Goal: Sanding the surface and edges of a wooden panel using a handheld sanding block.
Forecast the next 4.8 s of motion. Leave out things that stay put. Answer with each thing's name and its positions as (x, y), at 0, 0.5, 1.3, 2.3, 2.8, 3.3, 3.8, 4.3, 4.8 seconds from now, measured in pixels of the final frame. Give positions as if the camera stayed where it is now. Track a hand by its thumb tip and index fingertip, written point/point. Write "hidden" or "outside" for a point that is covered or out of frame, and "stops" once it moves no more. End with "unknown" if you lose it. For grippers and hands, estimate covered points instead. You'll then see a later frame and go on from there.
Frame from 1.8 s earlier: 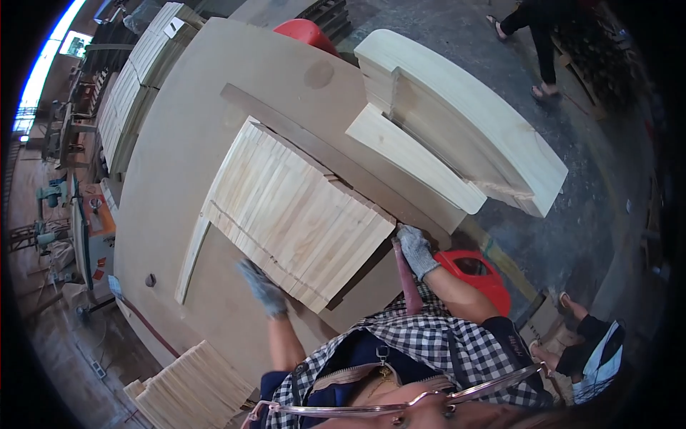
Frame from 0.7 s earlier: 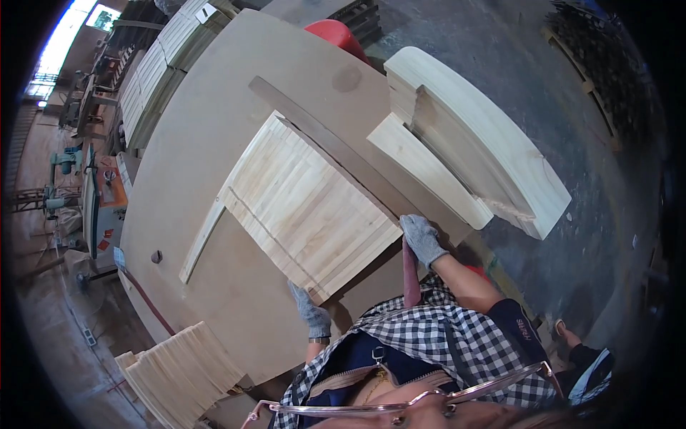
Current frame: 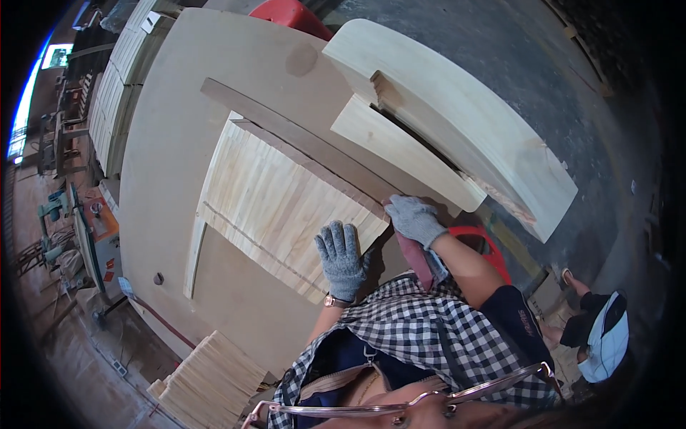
dark red sandpaper strip: (411, 249) (399, 244) (369, 203) (373, 198) (373, 202) (377, 195) (374, 196) (403, 236) (394, 231)
right hand: (387, 209)/(392, 205) (374, 205)/(376, 201) (381, 213)/(374, 205) (385, 209)/(377, 198) (383, 214)/(375, 201) (384, 215)/(378, 200) (382, 211)/(376, 200) (382, 200)/(376, 195) (370, 197)/(371, 193)

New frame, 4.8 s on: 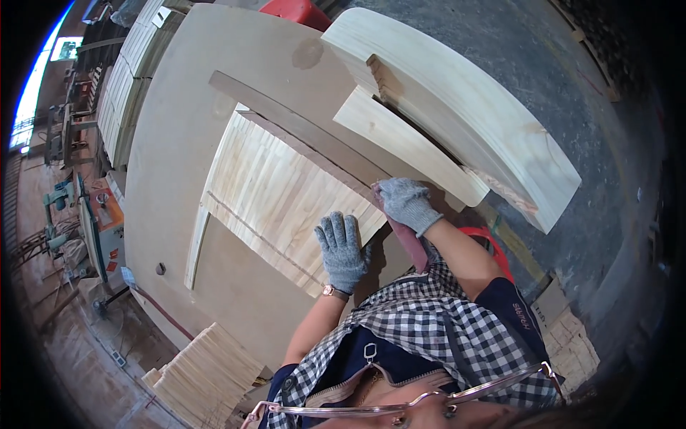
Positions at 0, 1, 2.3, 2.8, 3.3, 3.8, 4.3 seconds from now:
bundle of pale wooden slats: (286, 201) (284, 199) (284, 200) (288, 199) (296, 199) stops
dark red sandpaper strip: (404, 234) (370, 170) (340, 168) (371, 183) (364, 179) (371, 180) (395, 197)
left hand: (370, 244)/(348, 217) (374, 248)/(355, 220) (376, 250)/(356, 221) (383, 250)/(360, 221) (271, 267)/(259, 265) (275, 262)/(261, 257) (275, 260)/(260, 256)
right hand: (379, 197)/(380, 193) (372, 197)/(368, 189) (348, 175)/(346, 173) (334, 152)/(335, 150) (332, 146)/(331, 147) (327, 146)/(328, 146) (347, 152)/(348, 150)

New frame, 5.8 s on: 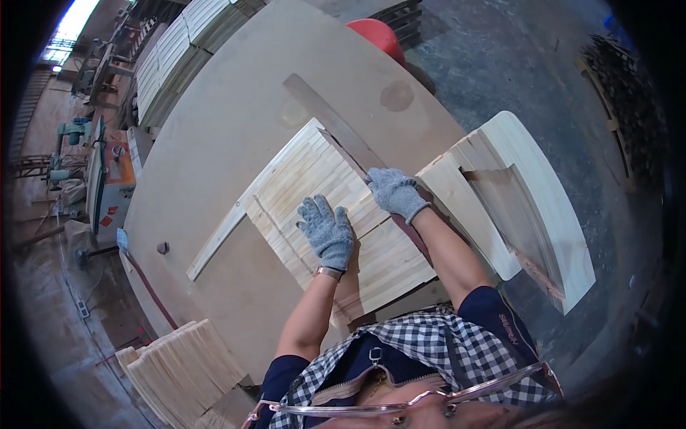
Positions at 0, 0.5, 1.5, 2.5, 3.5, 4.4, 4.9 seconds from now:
bundle of pale wooden slats: (338, 223) (337, 224) (334, 222) (333, 221) (332, 217) (336, 213) (340, 208)
dark red sandpaper strip: (403, 225) (427, 267) (407, 247) (430, 294) (410, 292) (422, 276) (421, 257)
left hand: (341, 211)/(317, 197) (340, 211)/(319, 196) (349, 236)/(333, 213) (313, 290)/(299, 279) (310, 284)/(300, 273) (314, 271)/(300, 262) (339, 265)/(313, 254)
right hand: (374, 187)/(374, 184) (399, 216)/(405, 213) (386, 206)/(381, 194) (427, 264)/(426, 257) (416, 256)/(418, 233) (422, 245)/(423, 219) (430, 241)/(432, 228)

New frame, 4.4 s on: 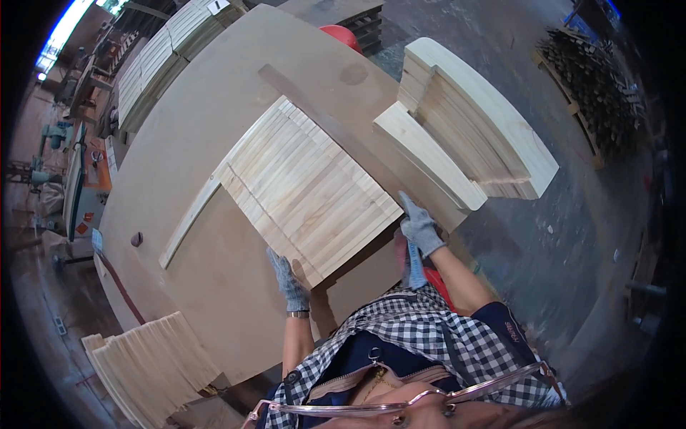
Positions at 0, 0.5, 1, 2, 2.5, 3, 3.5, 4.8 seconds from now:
bundle of pale wooden slats: (305, 191) (309, 184) (299, 196) (305, 199) (306, 202) (303, 204) (307, 205) (302, 202)
dark red sandpaper strip: (408, 257) (404, 232) (410, 243) (373, 200) (353, 177) (380, 212) (424, 270) (412, 258)
left hand: (285, 258)/(271, 250) (312, 249)/(282, 238) (366, 260)/(336, 229) (377, 276)/(346, 244) (380, 283)/(354, 250) (261, 260)/(245, 252) (255, 244)/(239, 237) (269, 274)/(261, 265)
right hand: (405, 221)/(404, 193) (413, 213)/(414, 198) (394, 206)/(396, 204) (343, 161)/(338, 155) (324, 137)/(323, 130) (353, 174)/(354, 163) (424, 255)/(421, 251) (412, 224)/(411, 216)

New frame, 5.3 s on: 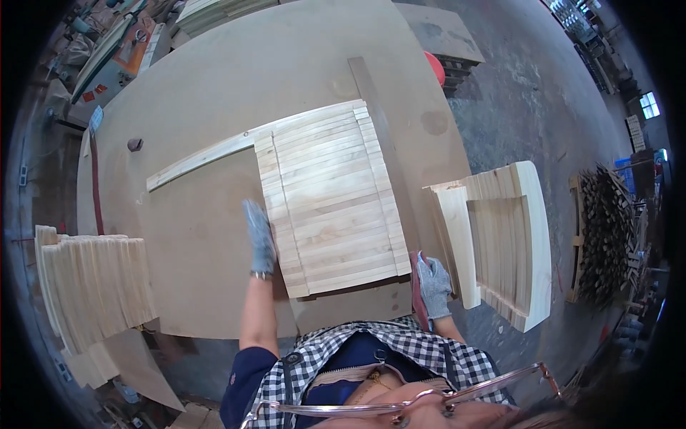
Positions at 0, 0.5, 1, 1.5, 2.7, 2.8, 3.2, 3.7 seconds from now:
dark red sandpaper strip: (418, 290) (412, 281) (412, 264) (411, 261) (431, 287) (432, 283) (395, 184) (391, 175)
left hand: (259, 214)/(249, 202) (269, 146)/(249, 140) (344, 120)/(331, 106) (348, 120)/(340, 102) (368, 287)/(364, 252) (368, 288)/(363, 252) (363, 298)/(362, 265) (371, 299)/(366, 267)
right hand: (421, 263)/(424, 261) (415, 270)/(421, 262) (410, 273)/(418, 262) (408, 270)/(415, 257) (422, 258)/(419, 253) (419, 249)/(416, 244) (384, 146)/(386, 147) (382, 137)/(380, 131)

